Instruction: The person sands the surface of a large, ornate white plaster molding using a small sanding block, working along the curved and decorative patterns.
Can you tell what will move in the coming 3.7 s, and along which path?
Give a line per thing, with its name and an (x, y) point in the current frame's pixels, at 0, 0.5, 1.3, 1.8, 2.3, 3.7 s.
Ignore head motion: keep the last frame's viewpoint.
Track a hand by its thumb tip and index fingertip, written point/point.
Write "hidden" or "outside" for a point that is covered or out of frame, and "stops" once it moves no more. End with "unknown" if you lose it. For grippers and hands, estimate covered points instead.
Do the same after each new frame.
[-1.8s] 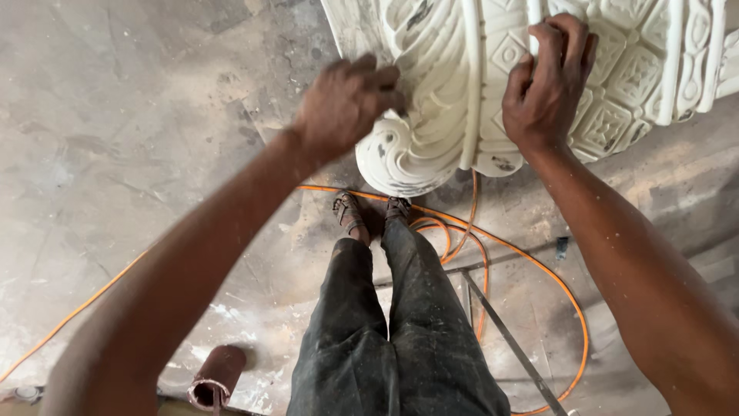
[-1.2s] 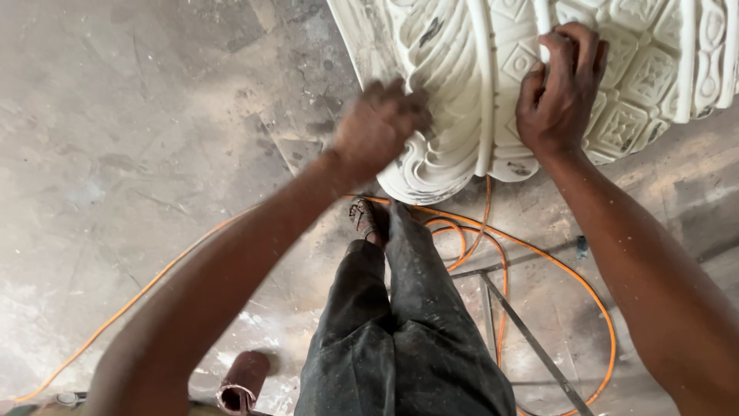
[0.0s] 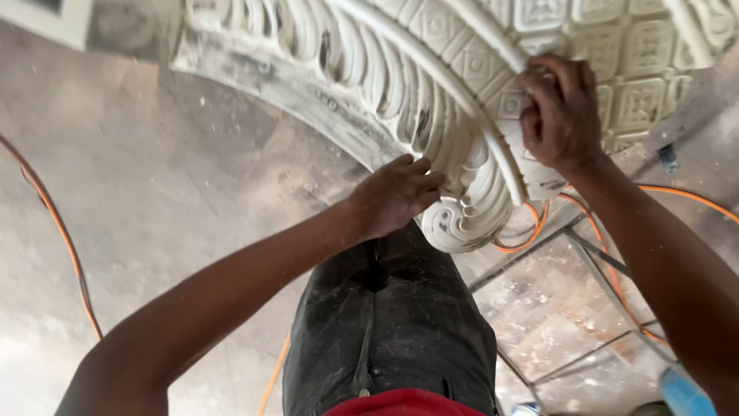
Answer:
left hand: (423, 198)/(435, 190) (464, 117)/(470, 125) (362, 50)/(387, 14) (360, 61)/(389, 23) (355, 58)/(384, 20) (359, 51)/(385, 16)
right hand: (536, 102)/(525, 76) (492, 121)/(471, 120) outside outside outside outside

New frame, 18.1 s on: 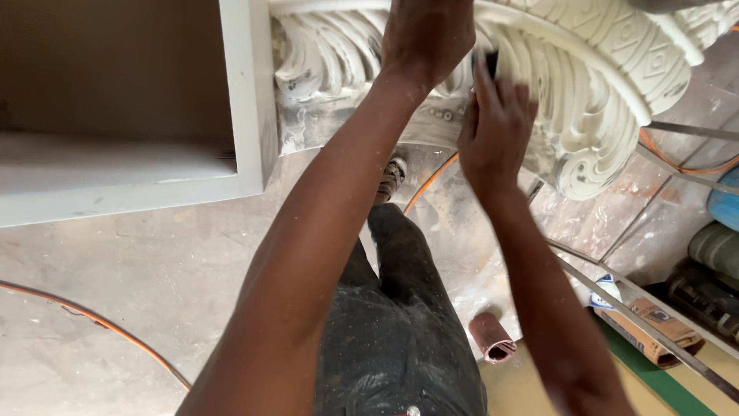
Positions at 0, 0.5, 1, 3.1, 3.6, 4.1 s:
small dark sanding block: (490, 64) (472, 21) (462, 50) (467, 69) (463, 83) (458, 91)
left hand: (460, 2)/(455, 4) outside (390, 40)/outside (364, 45)/(354, 26) (365, 37)/(351, 35) (365, 39)/(351, 24)
right hand: (481, 101)/(483, 63) (479, 53)/(465, 28) (472, 81)/(466, 44) (482, 74)/(474, 73) (470, 72)/(460, 81) (470, 98)/(457, 100)

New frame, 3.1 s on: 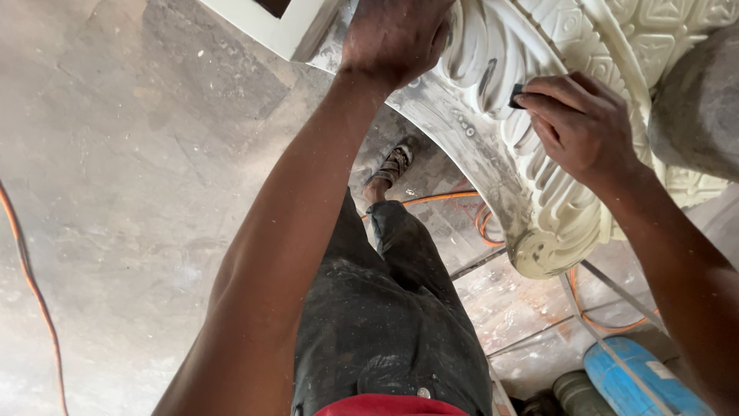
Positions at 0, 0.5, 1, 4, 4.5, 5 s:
small dark sanding block: (517, 96) (502, 111) (495, 114) (495, 51) (480, 85) (480, 65)
left hand: (445, 21)/outside (447, 18)/(436, 9) (445, 19)/outside (446, 20)/outside (443, 23)/outside (444, 20)/outside
right hand: (525, 109)/(522, 102) (512, 105)/(501, 107) (500, 126)/(490, 120) (476, 106)/(493, 49) (475, 123)/(481, 75) (478, 118)/(486, 68)

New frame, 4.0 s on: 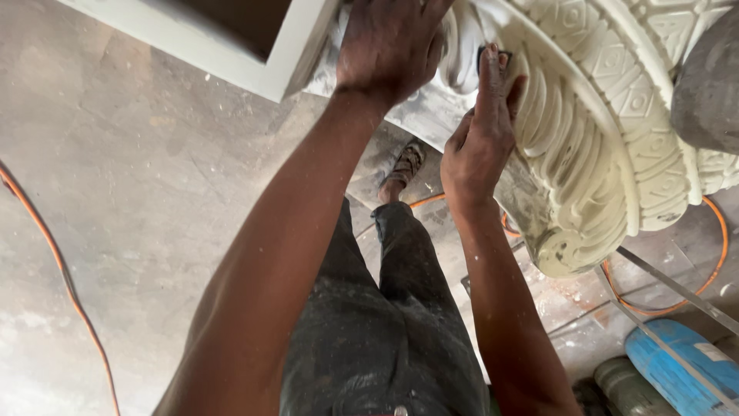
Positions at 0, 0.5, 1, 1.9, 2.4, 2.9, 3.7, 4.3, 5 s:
small dark sanding block: (492, 59) (480, 96) (478, 75) (489, 69) (506, 78) (524, 87) (501, 60) (481, 38) (498, 29)
left hand: (439, 32)/outside (436, 35)/outside (437, 32)/(439, 9) (437, 29)/(430, 22) unknown
right hand: (479, 115)/(489, 60) (480, 133)/(479, 87) (483, 127)/(484, 79) (481, 126)/(497, 78) (513, 148)/(533, 96) (518, 124)/(514, 74) (491, 68)/(476, 53) (502, 54)/(489, 21) (517, 54)/(509, 28)

